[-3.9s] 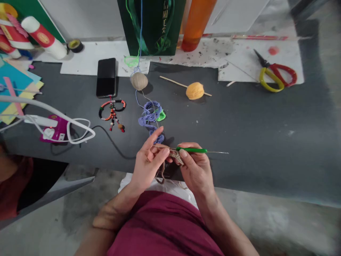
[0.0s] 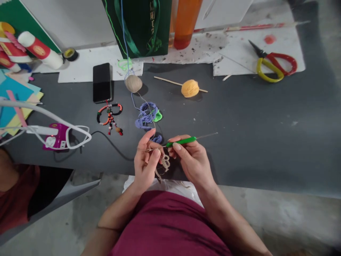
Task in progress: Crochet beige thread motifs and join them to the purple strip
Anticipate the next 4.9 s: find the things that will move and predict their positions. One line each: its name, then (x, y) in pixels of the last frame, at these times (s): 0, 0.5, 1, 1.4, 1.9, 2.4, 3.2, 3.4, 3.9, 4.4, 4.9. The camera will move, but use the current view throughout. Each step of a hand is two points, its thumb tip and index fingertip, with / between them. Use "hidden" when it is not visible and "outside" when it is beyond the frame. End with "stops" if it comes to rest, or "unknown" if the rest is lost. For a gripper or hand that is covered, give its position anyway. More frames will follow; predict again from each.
green-handled crochet hook: (182, 142) (188, 136) (188, 138) (184, 142) (186, 145) (190, 146) (185, 158) (176, 154) (160, 167) (178, 146) (186, 143)
beige crochet motif with thread: (165, 161) (165, 150) (169, 153) (170, 156) (167, 153) (170, 151) (164, 160) (159, 163) (147, 168) (163, 156) (171, 153)
left hand: (159, 148)/(154, 130) (172, 152)/(159, 127) (171, 151)/(159, 127) (170, 150)/(151, 124) (171, 152)/(156, 126) (170, 151)/(150, 124) (166, 151)/(156, 124) (156, 149)/(146, 122) (143, 149)/(146, 127) (161, 145)/(154, 126) (169, 153)/(146, 124)
right hand: (172, 143)/(168, 142) (180, 138)/(176, 137) (175, 142)/(175, 139) (173, 145)/(172, 142) (169, 148)/(172, 145) (174, 145)/(176, 145) (168, 157)/(170, 157) (165, 155)/(163, 149) (167, 139)/(159, 136) (166, 147)/(163, 146) (174, 146)/(171, 143)

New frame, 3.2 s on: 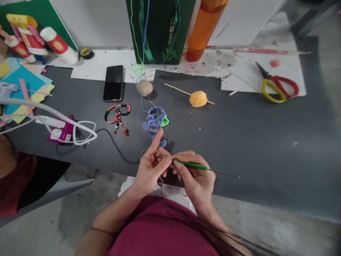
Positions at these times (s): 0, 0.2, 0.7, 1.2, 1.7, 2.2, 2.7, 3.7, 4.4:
green-handled crochet hook: (191, 164) (182, 160) (165, 170) (184, 152) (192, 150) (195, 157) (193, 170) (201, 152) (194, 154)
beige crochet motif with thread: (169, 164) (164, 166) (152, 170) (169, 160) (176, 158) (175, 163) (173, 162) (175, 167) (178, 166)
left hand: (173, 155)/(163, 128) (163, 152)/(154, 125) (151, 151)/(153, 130) (168, 149)/(162, 129) (175, 157)/(153, 127) (175, 157)/(161, 128) (177, 158)/(164, 131) (176, 159)/(172, 134) (178, 159)/(175, 139)
right hand: (174, 161)/(176, 161) (170, 159)/(170, 153) (171, 144)/(164, 140) (172, 152)/(170, 150) (181, 152)/(178, 148) (180, 156)/(182, 155) (176, 160)/(177, 161) (186, 154)/(184, 150) (182, 154)/(179, 153)

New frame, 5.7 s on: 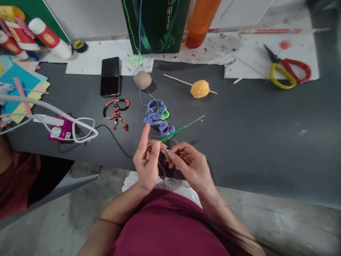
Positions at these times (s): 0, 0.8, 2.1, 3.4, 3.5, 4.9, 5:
green-handled crochet hook: (174, 133) (211, 139) (185, 152) (189, 151) (189, 151) (213, 150) (213, 150)
beige crochet motif with thread: (167, 153) (173, 162) (168, 156) (173, 155) (173, 157) stops
left hand: (158, 142)/(147, 123) (168, 146)/(160, 124) (149, 137)/(139, 120) (169, 148)/(156, 121) (172, 151)/(158, 122) (174, 151)/(171, 129) (174, 151)/(170, 129)
right hand: (166, 152)/(169, 155) (197, 139)/(192, 142) (172, 155)/(173, 162) (175, 152)/(175, 158) (175, 152)/(175, 158) (203, 147)/(199, 150) (202, 147)/(199, 150)

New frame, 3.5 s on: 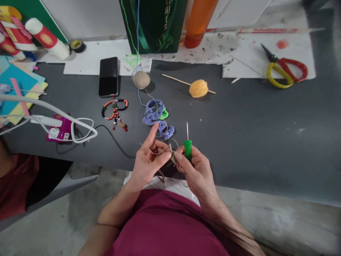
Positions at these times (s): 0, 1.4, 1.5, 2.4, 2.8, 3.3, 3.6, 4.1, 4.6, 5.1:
green-handled crochet hook: (188, 151) (212, 149) (212, 149) (212, 154) (213, 157) (214, 156) (213, 155) (214, 156) (214, 157) (215, 162)
left hand: (171, 151)/(157, 122) (173, 151)/(170, 129) stops
right hand: (174, 152)/(174, 158) (202, 147)/(198, 149) (201, 147)/(198, 149) (197, 152)/(191, 153) (196, 153)/(193, 154) (199, 152)/(194, 154) (197, 152)/(193, 154) (197, 153)/(194, 154) (197, 153)/(193, 156) (194, 158)/(188, 159)

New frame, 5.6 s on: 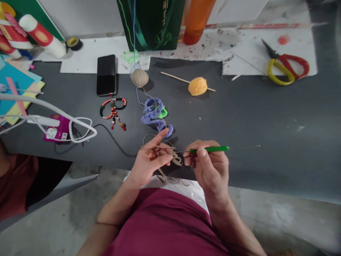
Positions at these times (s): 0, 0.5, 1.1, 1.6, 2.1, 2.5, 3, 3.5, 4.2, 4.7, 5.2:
green-handled crochet hook: (210, 149) (211, 152) (208, 146) (205, 146) (211, 149) (208, 151) (197, 149) (194, 151) (211, 144) stops
beige crochet motif with thread: (176, 159) (176, 160) (176, 164) (174, 166) (173, 164) (175, 164) (177, 155) (179, 160) (199, 154) stops
left hand: (176, 156)/(170, 129) (176, 157)/(170, 129) (176, 158)/(172, 131) (176, 157)/(174, 132) (175, 157)/(172, 132) (175, 157)/(173, 133) (174, 156)/(147, 120) (155, 141)/(161, 130) (122, 158)/(129, 162) (88, 139)/(86, 129) (132, 167)/(127, 175)
right hand: (197, 148)/(194, 151) (197, 150)/(193, 154) (198, 145)/(194, 150) (197, 145)/(193, 150) (199, 149)/(194, 153) (195, 151)/(191, 154) (184, 152)/(183, 151) (182, 154)/(180, 154) (202, 147)/(200, 146) (200, 144)/(198, 143) (202, 144)/(199, 143)

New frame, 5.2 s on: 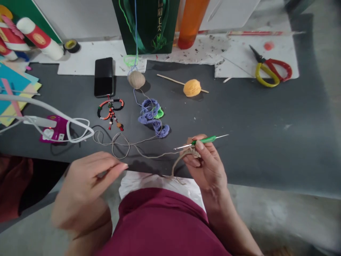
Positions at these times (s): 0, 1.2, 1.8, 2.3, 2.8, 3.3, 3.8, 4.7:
green-handled crochet hook: (204, 141) (194, 143) (194, 146) (194, 149) (195, 147) (195, 147) (193, 151) (195, 150)
beige crochet motif with thread: (194, 151) (182, 151) (178, 153) (176, 153) (176, 153) (176, 153) (174, 153) (173, 155)
left hand: (130, 165)/(125, 173) (106, 144)/(145, 146) (174, 152)/(166, 120) (177, 154)/(165, 119) (173, 153)/(162, 120) (173, 152)/(162, 120) (174, 149)/(161, 121) (165, 142)/(161, 123)
right hand: (196, 142)/(194, 141) (184, 143)/(184, 142) (181, 147)/(183, 145) (178, 149)/(178, 147) (177, 148)/(178, 145) (177, 148)/(178, 146) (177, 150)/(178, 149) (179, 149)/(178, 148)

